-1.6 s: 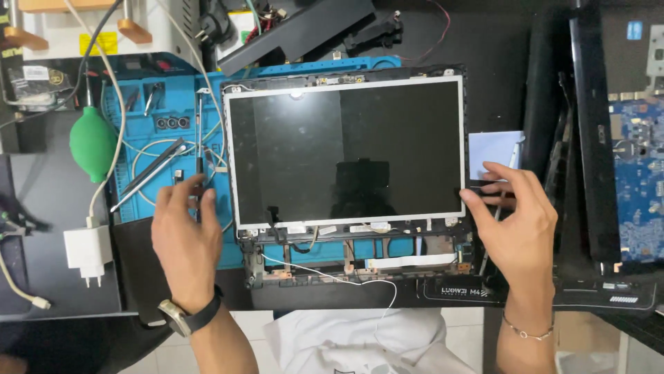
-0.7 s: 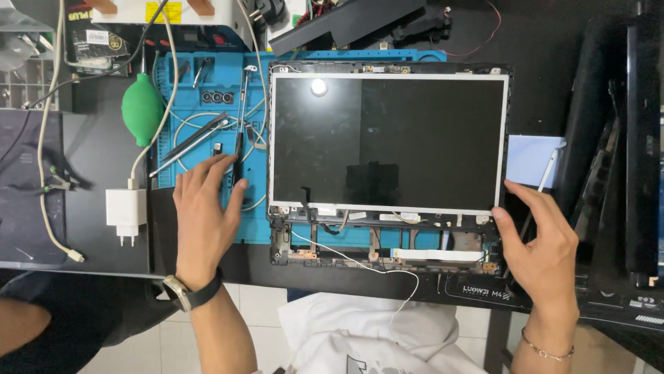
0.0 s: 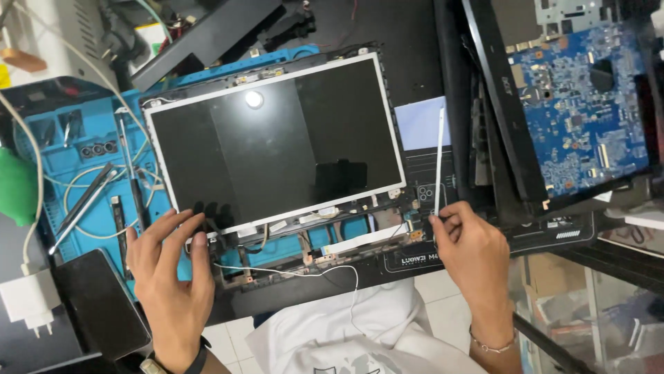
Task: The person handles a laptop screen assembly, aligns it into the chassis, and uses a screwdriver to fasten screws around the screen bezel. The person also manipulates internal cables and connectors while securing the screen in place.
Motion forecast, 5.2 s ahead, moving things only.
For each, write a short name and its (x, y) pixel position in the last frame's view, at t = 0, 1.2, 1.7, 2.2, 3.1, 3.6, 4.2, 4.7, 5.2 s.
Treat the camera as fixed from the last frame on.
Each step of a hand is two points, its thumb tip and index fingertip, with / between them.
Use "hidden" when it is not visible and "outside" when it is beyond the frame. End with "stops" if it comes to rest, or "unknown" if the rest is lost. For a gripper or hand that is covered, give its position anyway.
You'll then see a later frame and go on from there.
metal screen hinge bracket: (438, 179) (447, 153) (404, 71) (399, 94) (372, 104) (359, 139) (346, 122) (340, 128) (376, 116)
left hand: (200, 236)/(198, 218) (374, 216)/(384, 198) (329, 177)/(324, 151) (308, 155)/(306, 134) (270, 124)/(263, 114) (289, 73)/(292, 54) (301, 57)/(305, 44) (245, 156)/(238, 140) (363, 182)/(364, 181)
right hand: (434, 218)/(446, 216) (437, 190)/(448, 188) (370, 131)/(383, 122) (351, 132)/(362, 121) (456, 89)/(487, 57) (382, 137)/(367, 129) (364, 152)/(350, 148) (401, 110)/(396, 98) (375, 117)/(366, 105)

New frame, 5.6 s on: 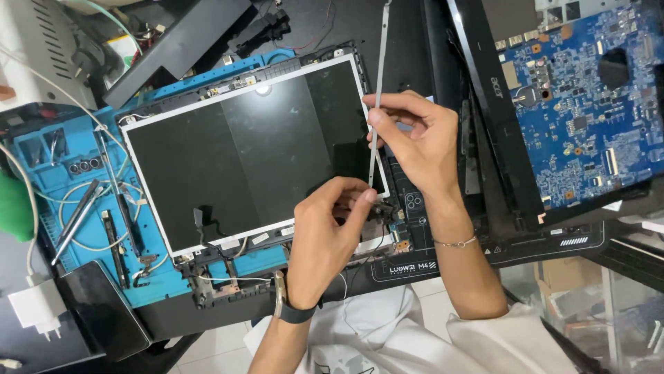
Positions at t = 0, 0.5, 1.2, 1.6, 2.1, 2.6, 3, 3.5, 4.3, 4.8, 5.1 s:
metal screen hinge bracket: (377, 109) (369, 116) (370, 120) (371, 124) (371, 122) (373, 125) stops
left hand: (371, 194)/(365, 190) (375, 206)/(378, 197) (363, 224)/(373, 204) (365, 229)/(375, 204) (369, 234)/(379, 200) stops
right hand: (371, 115)/(367, 100) (367, 118)/(363, 109) (365, 122)/(364, 110) (365, 124)/(369, 105) (366, 118)/(375, 99) (371, 112)/(377, 103) (366, 108)/(375, 65) (351, 88)/(354, 49) (345, 84)/(346, 50) (355, 76)/(352, 46) (356, 77)/(361, 39)

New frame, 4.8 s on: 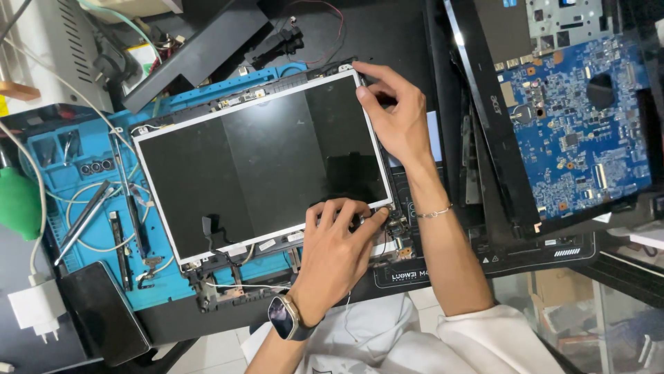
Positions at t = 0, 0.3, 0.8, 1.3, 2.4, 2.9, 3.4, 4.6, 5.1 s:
metal screen hinge bracket: (130, 195) (130, 195) (130, 195) (130, 195) (130, 195) (130, 195) (129, 206) (117, 231) (131, 232)
black-handled screwdriver: (132, 208) (132, 208) (132, 208) (132, 208) (132, 208) (132, 208) (132, 208) (132, 208) (136, 242)
left hand: (368, 240)/(384, 208) (369, 239)/(383, 208) (382, 234)/(388, 202) (366, 254)/(375, 218) (151, 257)/(142, 237) (133, 245)/(114, 241) (135, 242)/(117, 249) (125, 247)/(128, 270) (130, 268)/(126, 241)
right hand: (360, 90)/(357, 62) (361, 90)/(366, 56) (360, 91)/(363, 67) (359, 89)/(360, 70) (372, 84)/(375, 65) (375, 85)/(377, 69) (376, 84)/(377, 68) (366, 90)/(369, 75) (360, 95)/(366, 68)

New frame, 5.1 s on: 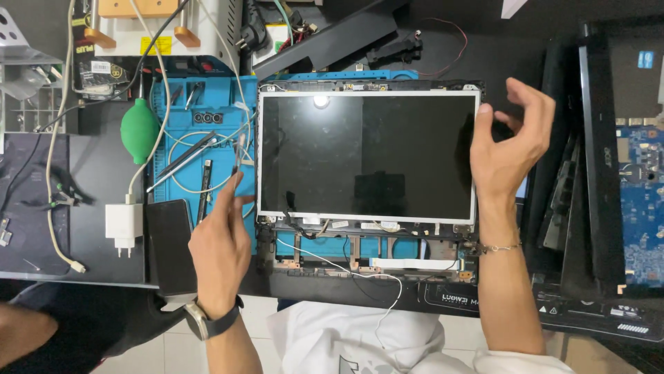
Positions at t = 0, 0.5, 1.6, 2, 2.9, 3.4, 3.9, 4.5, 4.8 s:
metal screen hinge bracket: (236, 171) (382, 212) (410, 214) (419, 215) (429, 227) (435, 244) (433, 250) (437, 247) (444, 248)
black-handled screwdriver: (234, 182) (404, 194) (473, 180) (480, 181) (486, 179) (489, 179) (479, 190) (483, 179) (481, 183)
left hand: (233, 201)/(236, 177) (344, 239)/(366, 208) (399, 224)/(400, 242) (411, 224)/(413, 242) (424, 253)/(424, 261) (428, 266)/(429, 279) (429, 285)/(427, 292) (432, 263)/(434, 276) (438, 264)/(440, 277)
right hand: (483, 109)/(501, 85) (426, 195)/(415, 149) (452, 175)/(446, 175) (461, 175)/(455, 173) (459, 181)/(457, 188) (469, 184)/(463, 189) (470, 189)/(457, 195) (477, 168)/(463, 176) (476, 168)/(463, 171)

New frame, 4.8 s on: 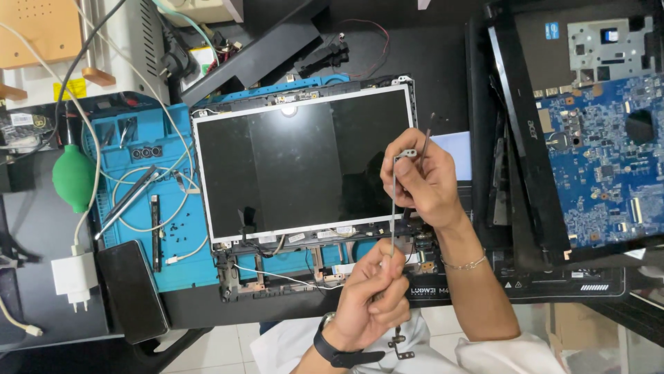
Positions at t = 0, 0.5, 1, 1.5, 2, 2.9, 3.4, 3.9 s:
metal screen hinge bracket: (393, 241) (405, 244) (400, 242) (390, 221) (381, 209) (395, 216) (380, 200) (370, 192)
black-handled screwdriver: (417, 171) (441, 156) (426, 162) (430, 155) (423, 155) (420, 150) (403, 162) (399, 170)
left hand: (387, 258)/(391, 271) (396, 266)/(399, 274) (395, 272)/(398, 275) (390, 243)/(398, 245) (368, 231)/(372, 228) (392, 234)/(406, 240) (375, 214)/(388, 219) (366, 204)/(379, 211)
right hand: (401, 160)/(393, 164) (429, 157)/(416, 163) (416, 158)/(404, 165) (412, 147)/(404, 155) (413, 138)/(407, 150) (405, 143)/(398, 154) (384, 157)/(379, 167) (376, 164)/(370, 172)

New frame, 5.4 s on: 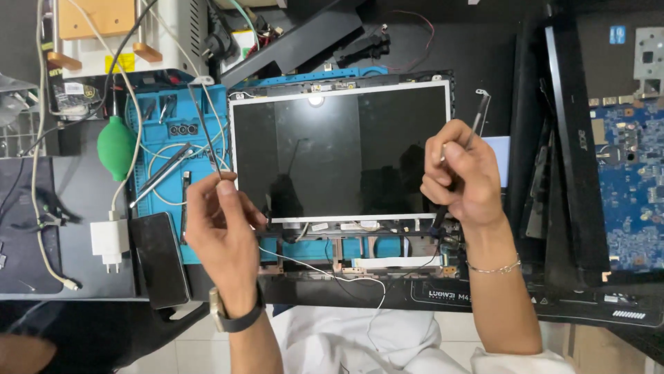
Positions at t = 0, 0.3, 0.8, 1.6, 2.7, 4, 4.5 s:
metal screen hinge bracket: (215, 164) (205, 167) (239, 166) (227, 159) (206, 157) (213, 162) (217, 156)
left hand: (233, 184)/(238, 181) (202, 179)/(205, 179) (233, 160)/(241, 167) (228, 162)/(224, 164) (210, 166)/(217, 170) (224, 176)/(218, 181) (226, 171)/(224, 177)
right hand: (451, 149)/(442, 162) (470, 134)/(458, 152) (463, 137)/(454, 156) (462, 137)/(452, 153) (465, 134)/(455, 157) (467, 122)/(458, 147) (468, 125)/(459, 148)

